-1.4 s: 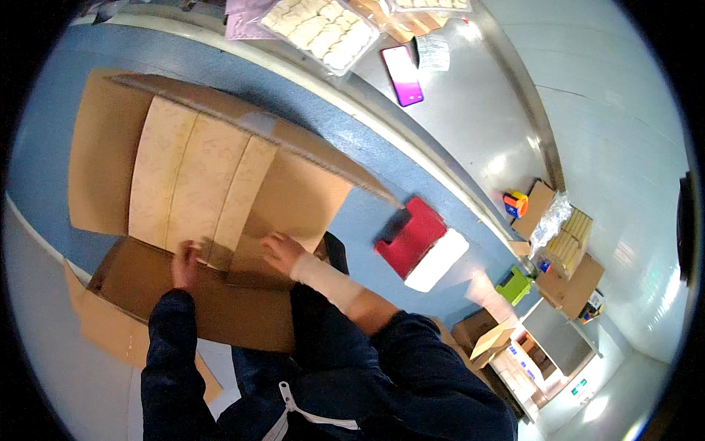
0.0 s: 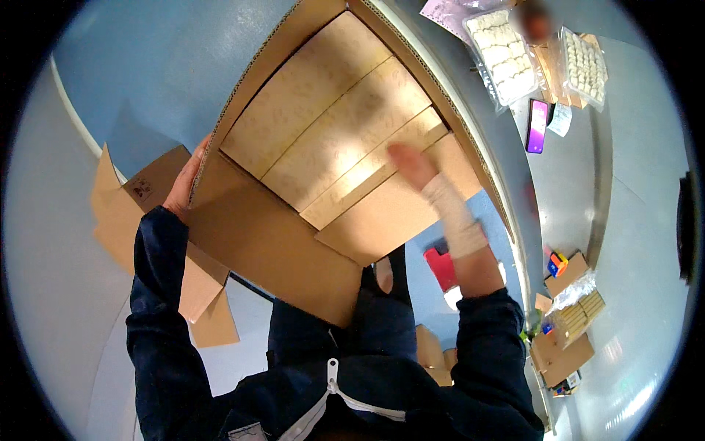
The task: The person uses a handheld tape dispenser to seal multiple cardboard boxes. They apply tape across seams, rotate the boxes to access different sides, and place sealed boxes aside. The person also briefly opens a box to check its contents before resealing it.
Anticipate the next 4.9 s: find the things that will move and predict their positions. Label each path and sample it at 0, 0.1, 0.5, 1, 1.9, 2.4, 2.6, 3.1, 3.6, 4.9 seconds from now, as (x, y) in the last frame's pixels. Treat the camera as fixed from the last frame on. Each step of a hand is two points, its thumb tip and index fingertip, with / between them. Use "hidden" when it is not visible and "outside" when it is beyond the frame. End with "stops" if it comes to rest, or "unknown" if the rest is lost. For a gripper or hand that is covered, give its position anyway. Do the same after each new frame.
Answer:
large brown cardboard box: (336, 171) (331, 169) (337, 177) (329, 182) (355, 141) (363, 138) (362, 143) (360, 150) (352, 146) (334, 170)
blue and orange tape dispenser: (557, 263) (557, 263) (557, 263) (557, 263) (557, 263) (543, 257) (547, 256) (526, 236) (428, 178) (390, 61)
left hand: (199, 151)/(217, 138) (215, 164)/(226, 145) (284, 216)/(281, 184) (276, 263)/(279, 238) (314, 159)/(341, 139) (284, 156)/(306, 128) (280, 168)/(302, 135) (305, 168)/(332, 146) (304, 121)/(310, 84) (264, 161)/(255, 129)
right hand: (387, 160)/(383, 147) (419, 107)/(418, 87) (492, 158)/(512, 123) (402, 215)/(411, 178) (512, 238)/(525, 232) (535, 268)/(540, 270) (537, 259)/(541, 261) (525, 250)/(524, 242) (432, 184)/(425, 177) (409, 49)/(405, 55)

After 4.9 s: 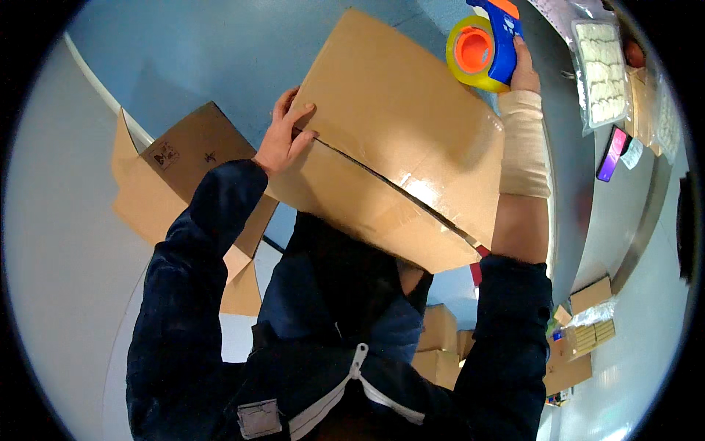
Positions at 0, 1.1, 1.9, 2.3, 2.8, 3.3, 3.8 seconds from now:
large brown cardboard box: (397, 154) (391, 139) (389, 137) (392, 135) (388, 142) stops
blue and orange tape dispenser: (487, 44) (346, 177) (482, 30) (328, 167) (334, 170) (386, 140) (415, 146)
left hand: (316, 137)/(308, 98) (301, 77)/(323, 79) (321, 108)/(311, 80) (321, 105)/(313, 78) (302, 130)/(322, 131) (313, 119)/(327, 116) (331, 119)/(346, 115)
right hand: (513, 38)/(502, 40) (368, 187)/(377, 178) (510, 37)/(492, 29) (356, 178)/(366, 168) (358, 181)/(368, 172) (416, 133)/(402, 136) (454, 120)/(416, 116)

